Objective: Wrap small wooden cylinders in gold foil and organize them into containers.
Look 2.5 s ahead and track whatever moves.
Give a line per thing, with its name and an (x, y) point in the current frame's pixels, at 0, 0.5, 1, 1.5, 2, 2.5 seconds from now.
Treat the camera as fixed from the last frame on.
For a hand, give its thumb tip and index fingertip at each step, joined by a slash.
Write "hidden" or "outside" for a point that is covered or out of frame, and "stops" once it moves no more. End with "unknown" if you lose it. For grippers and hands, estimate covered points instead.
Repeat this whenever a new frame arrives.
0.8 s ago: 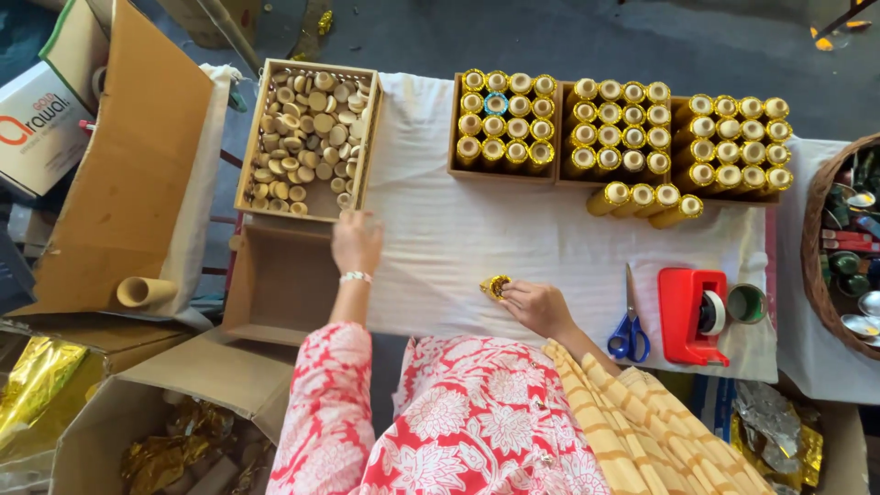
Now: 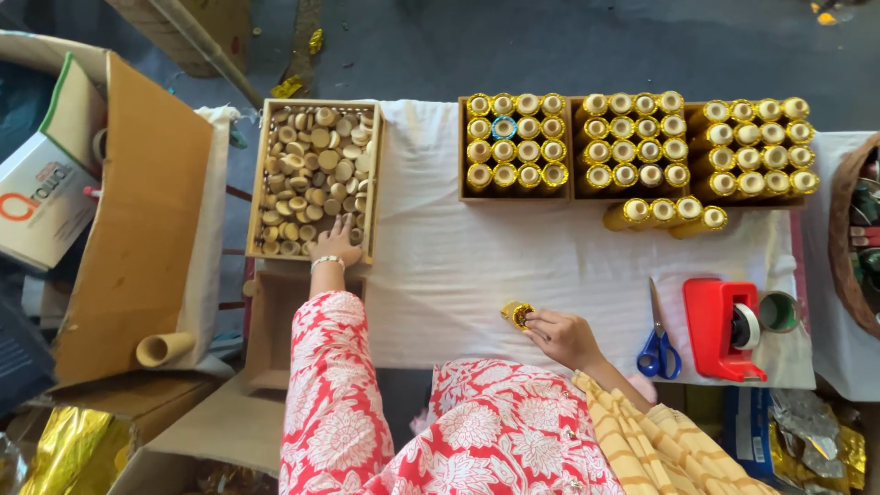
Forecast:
gold foil-wrapped cylinder: (517, 315) (518, 314) (523, 318) (538, 325) (533, 320) (531, 319)
small round wooden cap: hidden hidden (444, 247) (532, 316) stops
left hand: (362, 247)/(349, 212) (354, 232)/(342, 222) (446, 251)/(442, 246) (525, 307)/(526, 296) (526, 333)/(529, 296) (538, 335)/(538, 300)
right hand: (528, 333)/(530, 326) (530, 333)/(532, 328) (533, 335)/(535, 329) (557, 339)/(558, 328) (546, 359)/(536, 327) (548, 345)/(538, 327)

